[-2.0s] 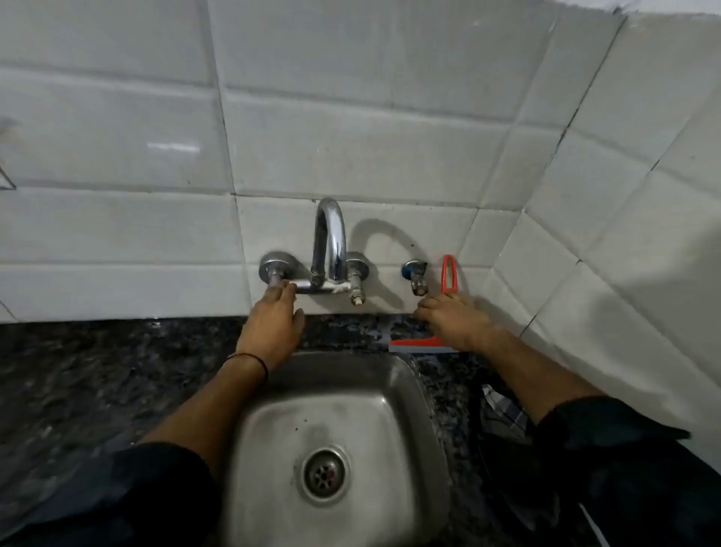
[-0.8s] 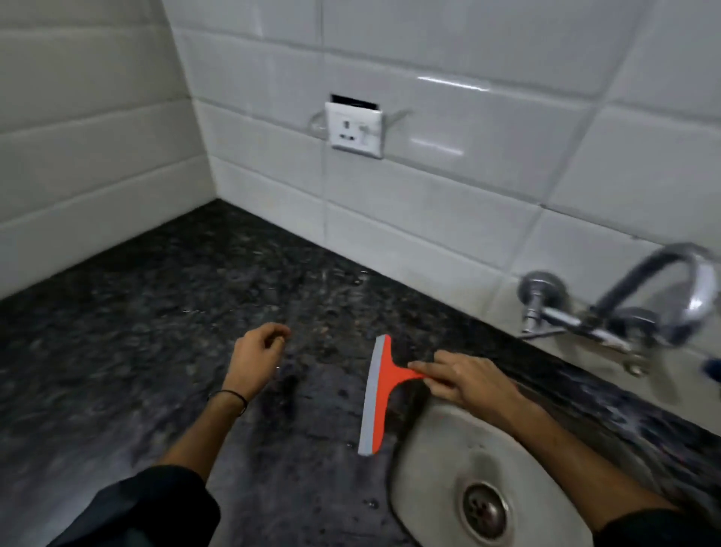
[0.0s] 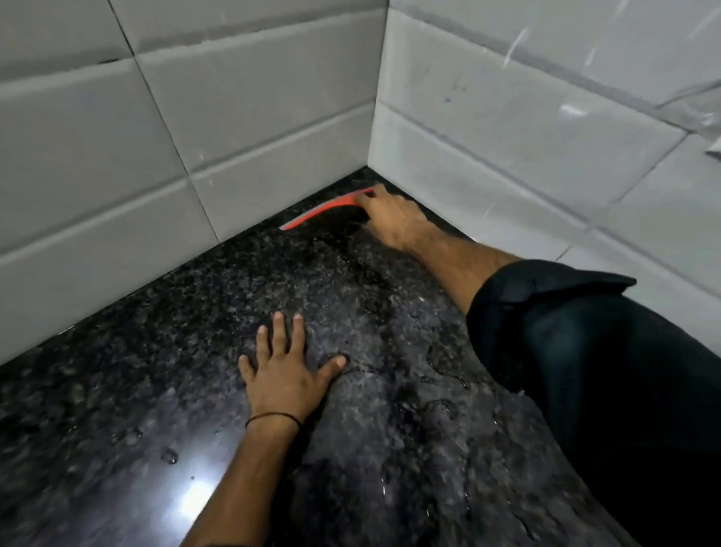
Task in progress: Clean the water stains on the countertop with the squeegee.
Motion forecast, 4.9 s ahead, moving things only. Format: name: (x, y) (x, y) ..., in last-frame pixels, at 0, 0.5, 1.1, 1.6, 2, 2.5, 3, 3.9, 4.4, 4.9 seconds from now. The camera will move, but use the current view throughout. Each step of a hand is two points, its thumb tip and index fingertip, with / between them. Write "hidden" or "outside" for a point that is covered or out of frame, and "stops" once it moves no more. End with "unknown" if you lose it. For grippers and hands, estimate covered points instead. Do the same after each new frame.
red squeegee with grey blade: (347, 200) (354, 221) (620, 420) (706, 463) (417, 324) (330, 286) (503, 436) outside outside (556, 499)
left hand: (344, 353)/(297, 311) (342, 348)/(297, 305) (394, 470)/(355, 419) (408, 506)/(355, 450) (347, 454)/(294, 398) (341, 441)/(291, 385) (341, 451)/(291, 396) outside outside/(290, 519) outside/(374, 482)
right hand: (377, 220)/(358, 197) (381, 232)/(364, 220) (666, 452)/(614, 410) outside/(700, 461) (457, 358)/(440, 332) (363, 299)/(351, 287) (578, 446)/(511, 424) outside (579, 520)/(492, 520) (650, 493)/(570, 472)

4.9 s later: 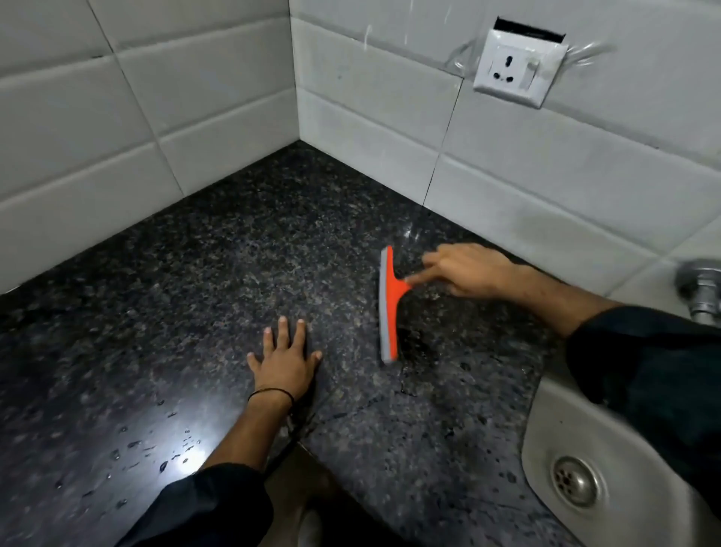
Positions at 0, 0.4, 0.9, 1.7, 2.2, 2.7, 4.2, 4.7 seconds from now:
red squeegee with grey blade: (394, 289) (348, 236) (487, 286) (434, 238) (525, 301) (569, 341) (530, 360) (430, 265)
left hand: (319, 347)/(299, 318) (320, 349)/(301, 317) (324, 345)/(303, 315) (392, 342)/(369, 307) (395, 345)/(370, 309) (377, 347)/(367, 317) (421, 395)/(399, 354) (420, 393)/(400, 351)
right hand: (444, 277)/(404, 276) (376, 238)/(353, 232) (516, 291)/(513, 281) (455, 251)/(443, 235) (556, 322)/(536, 305) (617, 372)/(597, 348) (604, 382)/(546, 348) (465, 269)/(439, 259)

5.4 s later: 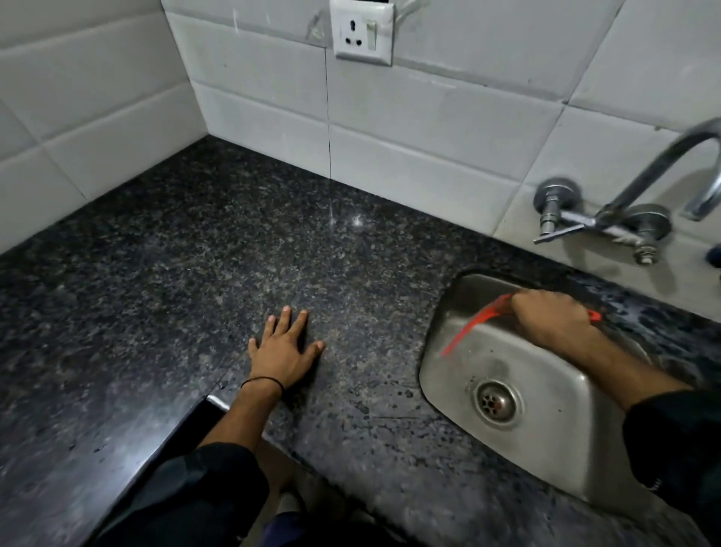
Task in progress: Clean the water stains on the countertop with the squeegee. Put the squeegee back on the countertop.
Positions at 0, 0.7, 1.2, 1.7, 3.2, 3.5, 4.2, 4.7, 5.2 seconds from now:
red squeegee with grey blade: (487, 314) (103, 327) (202, 354) (406, 369) (555, 421) (529, 374) (574, 391) (677, 371) outside
left hand: (323, 340)/(304, 308) (100, 479)/(40, 489) (91, 473)/(66, 457) (317, 361)/(297, 339) (298, 377)/(293, 343) (316, 375)/(317, 370) (467, 358)/(473, 351) (612, 304)/(626, 286) (631, 280)/(663, 231)
right hand: (510, 313)/(499, 304) (156, 331)/(123, 318) (232, 344)/(215, 339) (465, 363)/(415, 364) (567, 406)/(560, 394) (565, 395)/(542, 372) (585, 401)/(575, 402) (714, 335)/(684, 348) outside

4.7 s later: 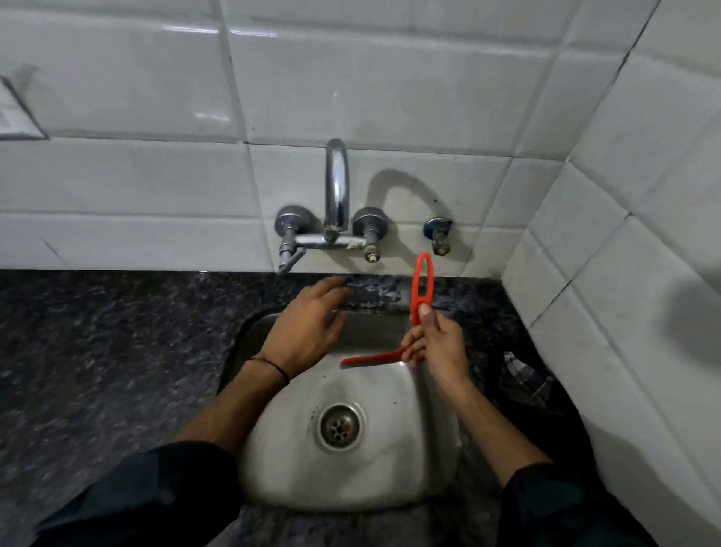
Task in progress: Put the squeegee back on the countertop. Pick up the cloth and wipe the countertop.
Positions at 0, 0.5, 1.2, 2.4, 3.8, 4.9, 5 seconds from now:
red squeegee with grey blade: (408, 350) (460, 294) (467, 299) (467, 299) hidden hidden hidden
dark checked cloth: (526, 377) (522, 371) (516, 362) (466, 392) outside outside outside
left hand: (341, 314)/(350, 291) (369, 278)/(372, 229) (395, 293)/(383, 249) (413, 393)/(416, 398) outside stops
right hand: (424, 305)/(410, 325) (474, 252)/(458, 278) (517, 367)/(513, 346) (480, 380)/(473, 362) outside outside outside

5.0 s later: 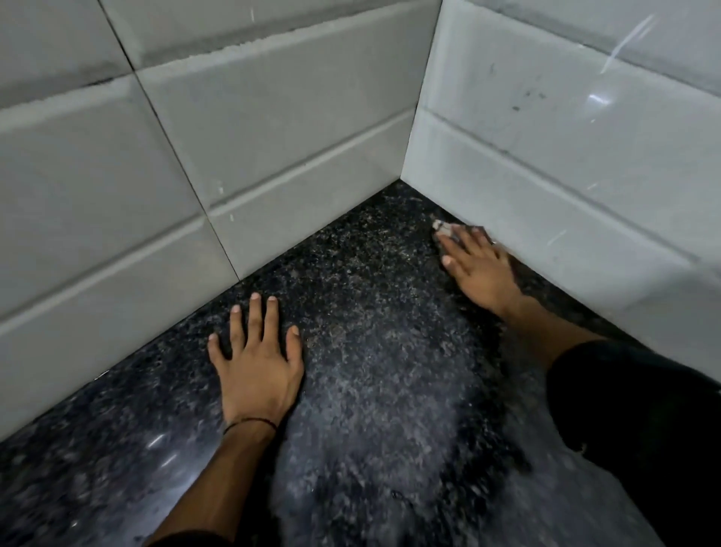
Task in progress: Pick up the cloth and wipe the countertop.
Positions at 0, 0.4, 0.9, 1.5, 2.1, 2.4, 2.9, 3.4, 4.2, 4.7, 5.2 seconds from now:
dark checked cloth: (448, 235) (438, 386) (435, 494) outside outside (356, 453) outside outside outside outside (617, 385)
left hand: (291, 328)/(270, 298) (299, 352)/(282, 317) (342, 473)/(322, 422) (236, 528)/(233, 476) outside outside outside outside outside outside/(532, 488) outside/(533, 483)
right hand: (447, 254)/(443, 228) (467, 425)/(435, 392) outside/(382, 513) outside outside (351, 505)/(330, 455) outside outside outside outside (610, 423)/(599, 383)

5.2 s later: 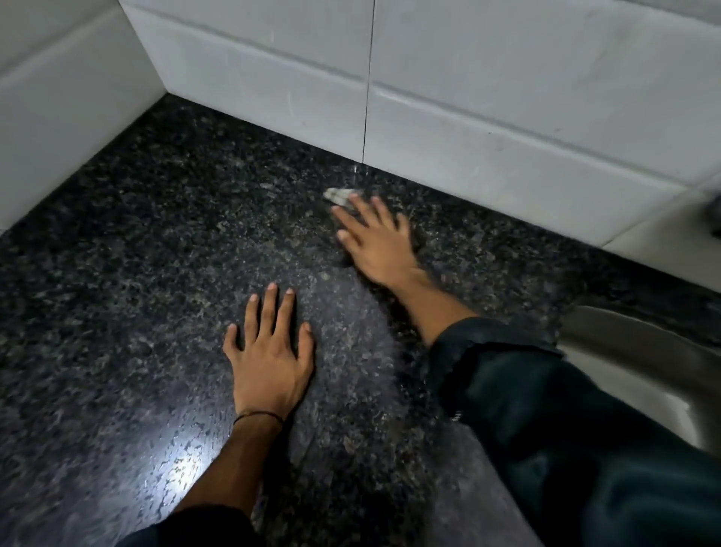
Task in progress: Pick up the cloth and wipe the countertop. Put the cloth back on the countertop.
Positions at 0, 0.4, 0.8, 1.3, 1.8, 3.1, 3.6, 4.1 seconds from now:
dark checked cloth: (345, 203) (515, 287) (439, 431) outside outside outside outside outside
left hand: (303, 327)/(287, 293) (306, 329)/(289, 297) (332, 450)/(316, 407) (350, 514)/(331, 464) (350, 522)/(330, 467) outside outside outside
right hand: (343, 233)/(339, 209) (493, 322)/(492, 291) (451, 487)/(426, 437) outside outside outside outside outside

